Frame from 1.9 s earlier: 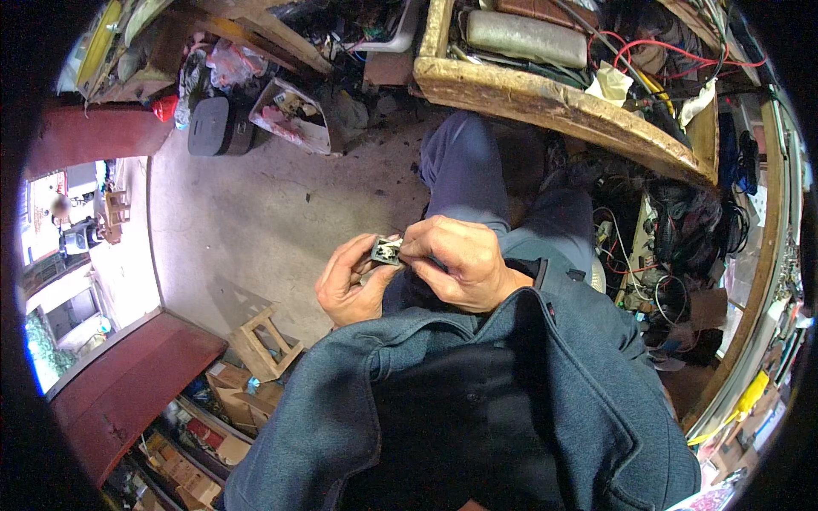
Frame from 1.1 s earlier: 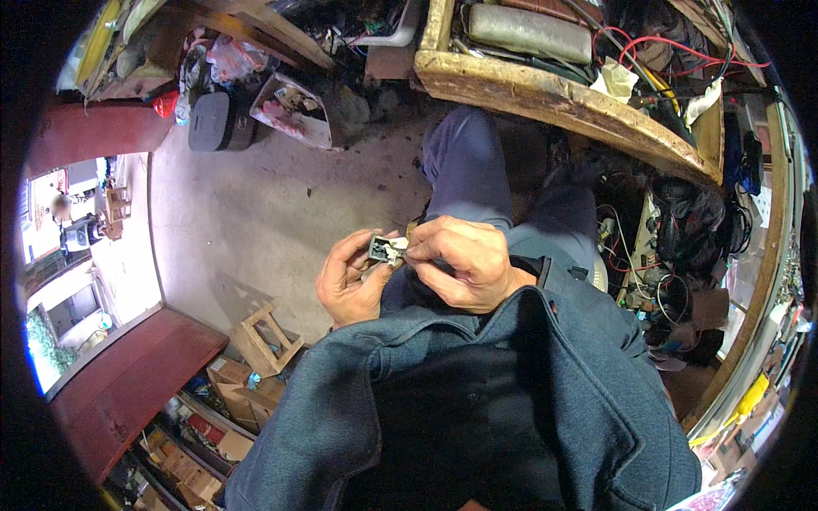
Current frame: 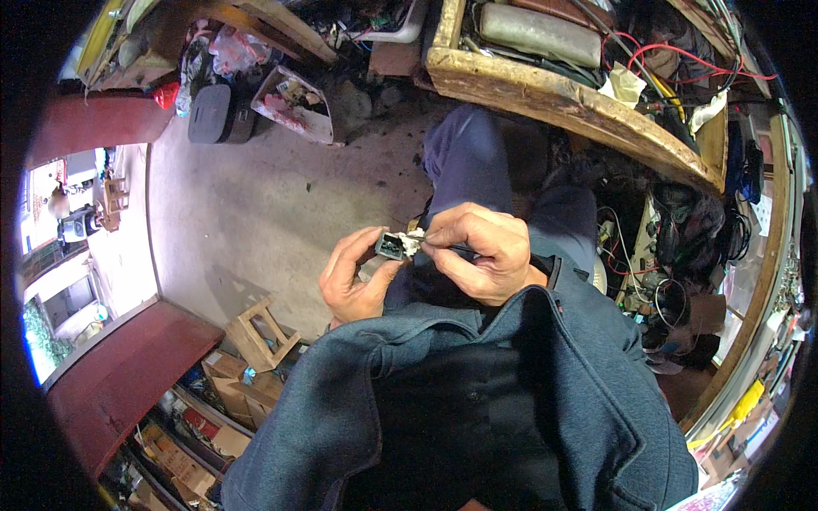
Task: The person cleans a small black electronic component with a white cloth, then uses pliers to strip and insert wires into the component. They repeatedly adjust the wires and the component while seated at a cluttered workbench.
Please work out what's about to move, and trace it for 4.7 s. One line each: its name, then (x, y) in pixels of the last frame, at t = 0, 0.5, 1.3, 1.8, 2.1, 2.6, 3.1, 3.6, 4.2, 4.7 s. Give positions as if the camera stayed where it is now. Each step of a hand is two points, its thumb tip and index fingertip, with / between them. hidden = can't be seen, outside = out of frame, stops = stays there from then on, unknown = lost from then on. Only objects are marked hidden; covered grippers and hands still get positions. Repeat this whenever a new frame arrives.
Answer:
small black square switch housing: (391, 245) (393, 246) (399, 246) (403, 249) (401, 246) (405, 247) (408, 233) (411, 232) (376, 210) (412, 231)
small twisted white tissue: (410, 240) (407, 239) (419, 231) (413, 233) (414, 230) (415, 228) (420, 225) (428, 196) (401, 187) (416, 198)
dark metal tweezers: (445, 247) (440, 250) (423, 251) (455, 238) (425, 248) (453, 239) (469, 214) (477, 191) (500, 184) (463, 224)
left hand: (397, 259)/(377, 230) (404, 258)/(381, 229) (405, 258)/(384, 230) (405, 258)/(388, 232) (402, 257)/(385, 229) (407, 256)/(389, 228) (417, 251)/(397, 211) (418, 254)/(406, 210) (376, 222)/(378, 195) (419, 247)/(401, 211)
right hand: (433, 247)/(438, 243) (429, 252)/(434, 248) (431, 263)/(426, 259) (431, 249)/(432, 240) (434, 263)/(430, 254) (432, 249)/(436, 237) (443, 222)/(448, 216) (457, 189)/(462, 184) (478, 190)/(486, 183) (444, 225)/(454, 215)

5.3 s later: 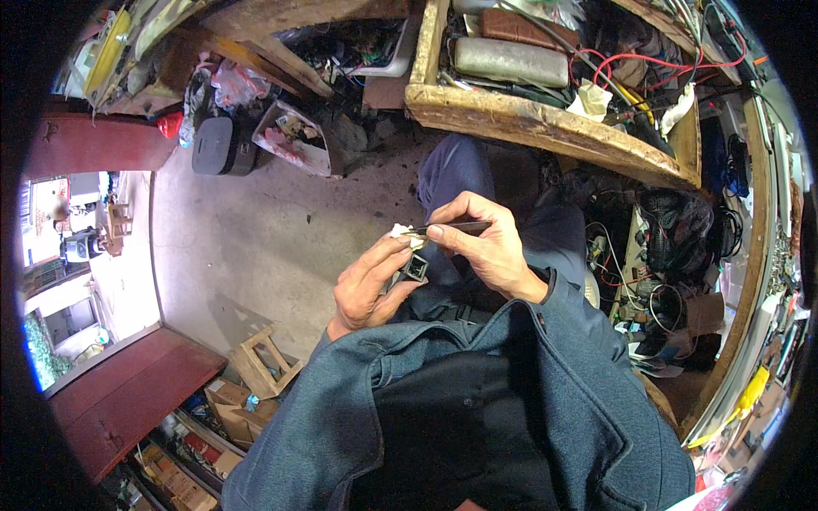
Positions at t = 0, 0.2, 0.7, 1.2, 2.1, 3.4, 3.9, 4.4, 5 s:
small black square switch housing: (414, 267) (414, 267) (393, 256) (393, 254) (389, 255) (376, 256) (388, 268) (388, 265) (395, 259)
small twisted white tissue: (406, 235) (412, 236) (405, 250) (415, 238) (405, 237) (405, 247) stops
dark metal tweezers: (450, 229) (455, 229) (434, 257) (430, 260) (422, 265) (432, 250) (419, 270) stops
left hand: (418, 280)/(407, 249) (417, 277)/(403, 247) (401, 267)/(384, 237) (399, 267)/(384, 238) (397, 267)/(376, 240) (373, 269)/(374, 237) (387, 276)/(396, 251) (384, 273)/(393, 248) (391, 266)/(395, 245)
right hand: (432, 234)/(436, 226) (437, 230)/(441, 228) (429, 265)/(433, 255) (424, 284)/(417, 270) (417, 267)/(416, 256) (423, 256)/(427, 249) (416, 275)/(416, 266) (415, 273)/(417, 265) (422, 278)/(419, 268)

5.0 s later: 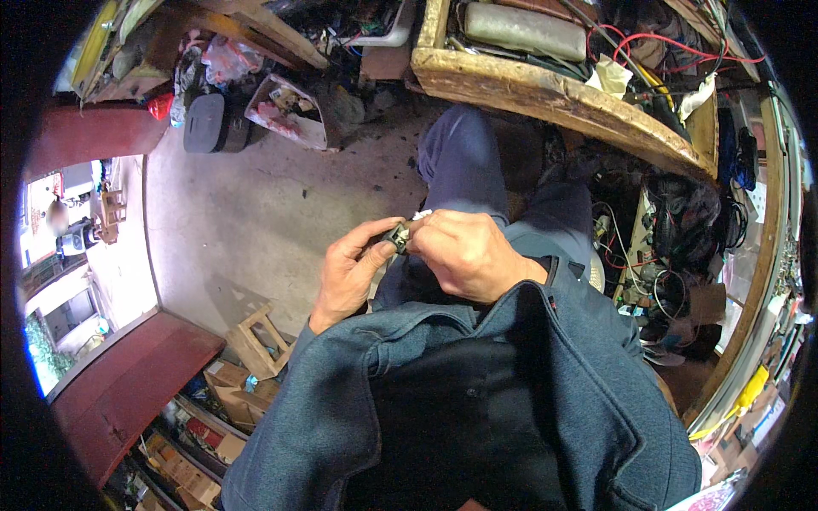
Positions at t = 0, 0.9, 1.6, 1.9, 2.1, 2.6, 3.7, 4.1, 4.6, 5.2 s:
small black square switch housing: (397, 238) (398, 240) (385, 235) (384, 238) (386, 238) (396, 244) (368, 208) (382, 206) (393, 235) (411, 256)
small twisted white tissue: (406, 230) (411, 229) (419, 221) (410, 228) (408, 229) (405, 246) (571, 49) (567, 59) (574, 59) (574, 59)
dark metal tweezers: (429, 246) (432, 243) (447, 224) (441, 228) (439, 231) (435, 238) (602, 61) (613, 61) (469, 221) (455, 253)
left hand: (394, 245)/(397, 223) (392, 249)/(399, 223) (374, 244)/(379, 216) (374, 248)/(382, 219) (375, 246)/(385, 217) (392, 258)/(393, 226) (384, 228)/(349, 192) (390, 226)/(367, 187) (411, 250)/(373, 222) (423, 269)/(397, 240)
right hand: (427, 259)/(424, 248) (423, 248)/(429, 239) (438, 228)/(443, 220) (430, 235)/(437, 226) (427, 235)/(436, 226) (424, 246)/(429, 235) (589, 56)/(592, 45) (591, 54)/(592, 55) (457, 230)/(467, 216) (433, 258)/(444, 250)

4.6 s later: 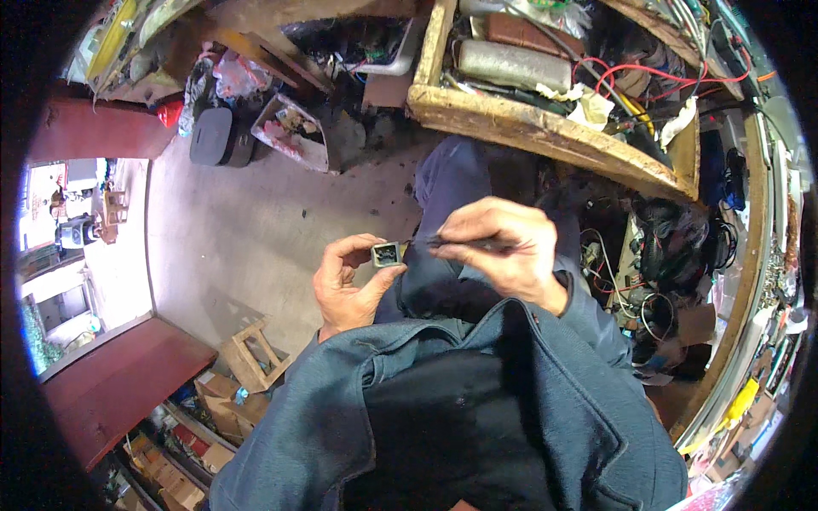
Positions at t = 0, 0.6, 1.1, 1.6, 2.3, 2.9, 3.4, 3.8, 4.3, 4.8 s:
small black square switch housing: (386, 254) (401, 275) (407, 279) (405, 278) (403, 277) (404, 279) (402, 278) (403, 250) (478, 35) (498, 41)
dark metal tweezers: (454, 241) (442, 272) (443, 273) (441, 274) (440, 274) (440, 273) (438, 273) (450, 253) (669, 65) outside
left hand: (402, 270)/(367, 242) (413, 288)/(389, 260) (416, 289)/(395, 265) (414, 288)/(393, 265) (411, 288)/(392, 264) (409, 291)/(390, 264) (411, 290)/(391, 268) (411, 259)/(392, 237) (490, 56)/(463, 25) (506, 58)/(486, 29)
right hand: (443, 250)/(452, 237) (422, 277)/(432, 269) (422, 277)/(435, 272) (424, 279)/(435, 274) (423, 277)/(433, 271) (422, 278)/(433, 272) (421, 279)/(430, 272) (432, 255)/(443, 247) (650, 57)/(655, 47) outside

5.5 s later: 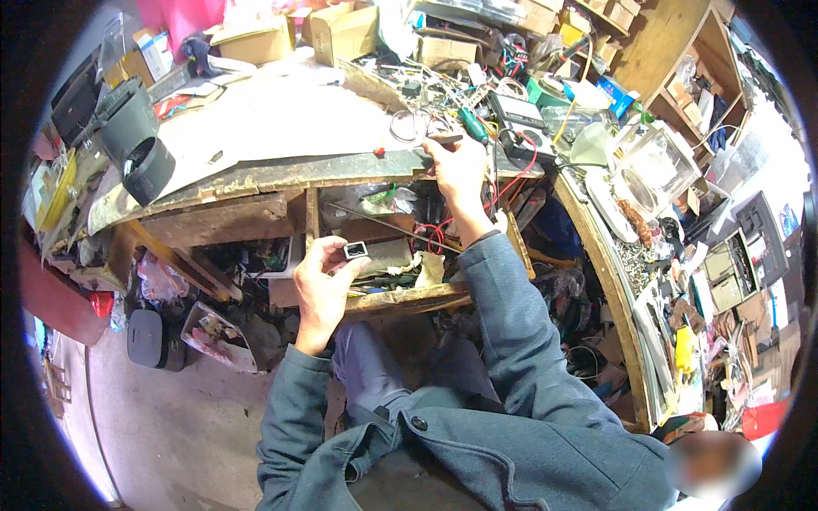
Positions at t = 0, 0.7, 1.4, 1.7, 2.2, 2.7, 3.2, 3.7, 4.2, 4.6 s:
small black square switch housing: (355, 249) (356, 250) (356, 250) (356, 251) (358, 251) (358, 251) (356, 250) (380, 279) (380, 295) (370, 334)
dark metal tweezers: (441, 141) (436, 139) (438, 141) (425, 146) (427, 144) (421, 143) (433, 161) (396, 282) (395, 296) (388, 339)
left hand: (363, 261)/(346, 242) (362, 262)/(346, 244) (363, 263)/(346, 244) (362, 263)/(346, 245) (363, 263)/(346, 244) (364, 263)/(346, 245) (362, 262)/(347, 243) (375, 295)/(366, 268) (379, 306)/(370, 285) (369, 344)/(359, 323)
right hand: (427, 143)/(430, 139) (420, 142)/(422, 142) (422, 144)/(425, 144) (413, 144)/(420, 142) (415, 143)/(419, 141) (410, 142)/(415, 140) (414, 162)/(414, 159) (410, 298)/(399, 290) (414, 321)/(400, 305) (407, 364)/(398, 348)

